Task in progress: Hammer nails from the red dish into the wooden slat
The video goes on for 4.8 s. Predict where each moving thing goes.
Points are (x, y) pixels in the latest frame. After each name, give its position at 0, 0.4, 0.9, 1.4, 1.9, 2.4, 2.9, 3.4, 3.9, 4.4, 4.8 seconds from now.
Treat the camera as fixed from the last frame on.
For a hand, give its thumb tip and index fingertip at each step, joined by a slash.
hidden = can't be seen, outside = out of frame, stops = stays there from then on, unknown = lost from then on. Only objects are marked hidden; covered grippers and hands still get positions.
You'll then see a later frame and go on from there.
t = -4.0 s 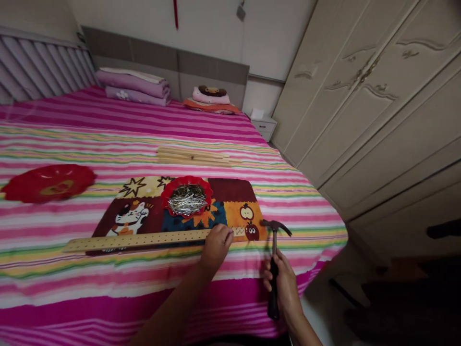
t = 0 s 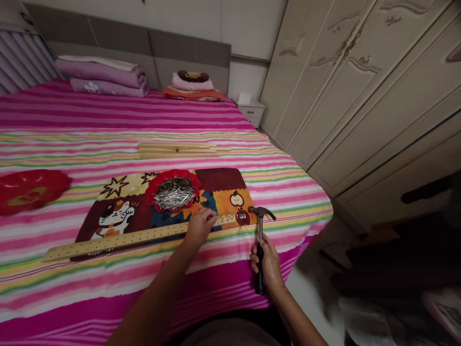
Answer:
claw hammer with black handle: (259, 240) (247, 234) (241, 232) (260, 242) (260, 240) (261, 240) (261, 240) (262, 240) (261, 243) (243, 244) (263, 237)
small steel nail: hidden hidden hidden hidden hidden (190, 200) (215, 219) (217, 219) stops
left hand: (216, 217)/(216, 219) (215, 218)/(216, 222) (215, 218)/(215, 223) (203, 214)/(206, 213) (182, 199)/(178, 201) (191, 199)/(188, 200) (217, 219)/(216, 220) (216, 221)/(217, 222) stops
right hand: (261, 238)/(259, 234) (249, 243)/(243, 225) (243, 242)/(237, 225) (260, 237)/(260, 237) (259, 236)/(259, 236) (260, 237)/(260, 237) (262, 237)/(262, 236) (263, 237)/(262, 235) (262, 245)/(259, 232) (244, 257)/(240, 235) (262, 237)/(262, 227)

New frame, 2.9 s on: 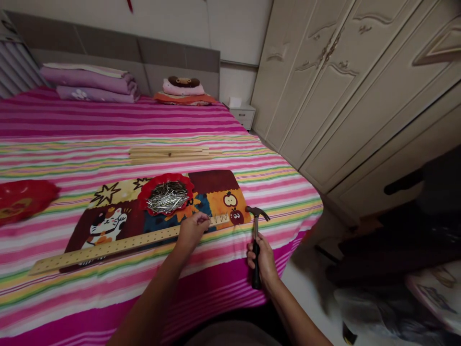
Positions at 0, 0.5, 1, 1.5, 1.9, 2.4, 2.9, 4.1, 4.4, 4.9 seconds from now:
claw hammer with black handle: (255, 238) (256, 238) (254, 240) (236, 242) (256, 235) (252, 238) (252, 238) (253, 239) (243, 236) (227, 232)
small steel nail: hidden hidden hidden hidden hidden hidden (177, 202) (204, 221) stops
left hand: (210, 220)/(210, 221) (210, 222)/(212, 223) (210, 223)/(212, 226) (210, 224)/(211, 228) (209, 224)/(212, 226) (179, 206)/(182, 205) (175, 200)/(176, 205) (202, 221)/(204, 221) stops
right hand: (256, 235)/(256, 234) (256, 235)/(256, 233) (255, 242)/(252, 230) (237, 254)/(233, 233) (254, 235)/(255, 225) (252, 234)/(252, 233) (253, 234)/(253, 231) (253, 235)/(252, 232) (244, 241)/(241, 227) (231, 241)/(223, 223)

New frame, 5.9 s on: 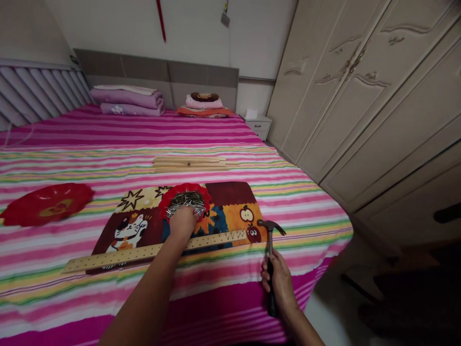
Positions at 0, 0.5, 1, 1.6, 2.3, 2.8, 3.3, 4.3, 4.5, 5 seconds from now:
claw hammer with black handle: (269, 257) (271, 258) (271, 257) (271, 256) (253, 264) (265, 257) (272, 257) stops
small steel nail: hidden (196, 212) (219, 235) (220, 237) (221, 241) (223, 239) hidden hidden hidden hidden
small steel nail: hidden hidden hidden hidden hidden hidden hidden (203, 225) (208, 229) (213, 233)
left hand: (195, 214)/(195, 217) (198, 212)/(197, 214) (220, 235)/(219, 237) (221, 236)/(221, 236) (220, 240)/(224, 240) (222, 240)/(224, 241) (209, 234)/(211, 234) (206, 227)/(204, 229) (211, 230)/(208, 229) (214, 233)/(213, 232)
right hand: (270, 251)/(268, 249) (271, 252)/(270, 248) (272, 253)/(271, 249) (272, 253)/(271, 249) (261, 276)/(251, 254) (268, 266)/(261, 247) (272, 254)/(271, 246) (273, 254)/(272, 250) stops

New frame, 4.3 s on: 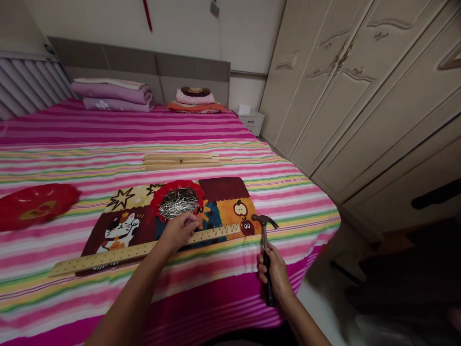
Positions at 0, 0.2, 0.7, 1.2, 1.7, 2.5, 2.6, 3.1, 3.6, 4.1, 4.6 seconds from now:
claw hammer with black handle: (265, 250) (266, 249) (265, 250) (263, 254) (233, 249) (265, 253) (265, 253) (265, 252) (265, 253) (265, 253) (240, 256)
small steel nail: (197, 221) (201, 224) (206, 228) (208, 231) (205, 232) hidden hidden hidden hidden hidden hidden
small steel nail: hidden hidden hidden hidden hidden hidden hidden (187, 213) (207, 232) (208, 233) (209, 236)
left hand: (200, 222)/(197, 224) (205, 225)/(202, 225) (208, 228)/(207, 227) (207, 231)/(209, 232) (205, 232)/(206, 236) (188, 209)/(190, 212) (190, 208)/(189, 211) (189, 213)/(188, 215) (208, 233)/(208, 232) (208, 235)/(210, 236) (206, 236)/(209, 240)
right hand: (266, 245)/(265, 241) (266, 245)/(265, 241) (266, 246)/(265, 242) (263, 252)/(262, 243) (237, 257)/(227, 237) (265, 247)/(263, 245) (264, 246)/(264, 245) (266, 246)/(265, 243) (266, 248)/(265, 245) (266, 248)/(264, 245) (244, 264)/(234, 246)

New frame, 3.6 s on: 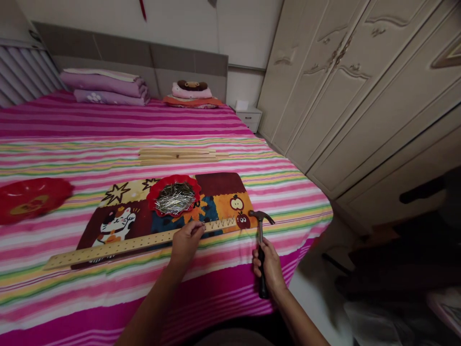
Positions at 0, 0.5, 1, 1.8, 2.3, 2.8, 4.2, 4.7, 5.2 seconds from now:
claw hammer with black handle: (260, 245) (260, 246) (235, 247) (261, 238) (260, 241) (260, 241) (261, 241) (232, 241) (223, 242)
small steel nail: hidden hidden hidden hidden hidden (177, 200) (197, 225) stops
left hand: (204, 226)/(204, 226) (204, 228)/(206, 230) (203, 229)/(206, 233) (203, 230)/(206, 233) (178, 201)/(180, 201) (175, 200)/(177, 201) (198, 225)/(197, 225) (198, 226)/(199, 228) (197, 228)/(199, 230)
right hand: (261, 241)/(260, 238) (261, 241)/(260, 238) (239, 255)/(230, 238) (259, 235)/(259, 229) (259, 237)/(259, 235) (260, 237)/(259, 235) (261, 238)/(261, 235) (235, 248)/(227, 233) (224, 248)/(216, 230)

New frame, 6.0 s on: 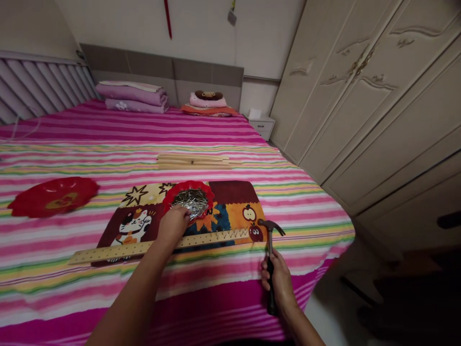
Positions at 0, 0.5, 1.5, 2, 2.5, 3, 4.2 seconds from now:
claw hammer with black handle: (269, 257) (270, 257) (271, 259) (238, 259) (263, 249) (270, 254) (271, 254)
small steel nail: hidden (190, 212) (210, 237) (209, 239) (210, 238) hidden hidden
left hand: (187, 215)/(189, 216) (190, 212)/(191, 212) (210, 239)/(211, 241) (208, 240)/(210, 244) (209, 240)/(211, 243) (193, 213)/(195, 216) (206, 229)/(199, 229)
right hand: (270, 250)/(268, 248) (270, 250)/(270, 247) (272, 255)/(271, 247) (242, 271)/(232, 248) (263, 249)/(261, 236) (270, 248)/(269, 246) (271, 250)/(271, 247)

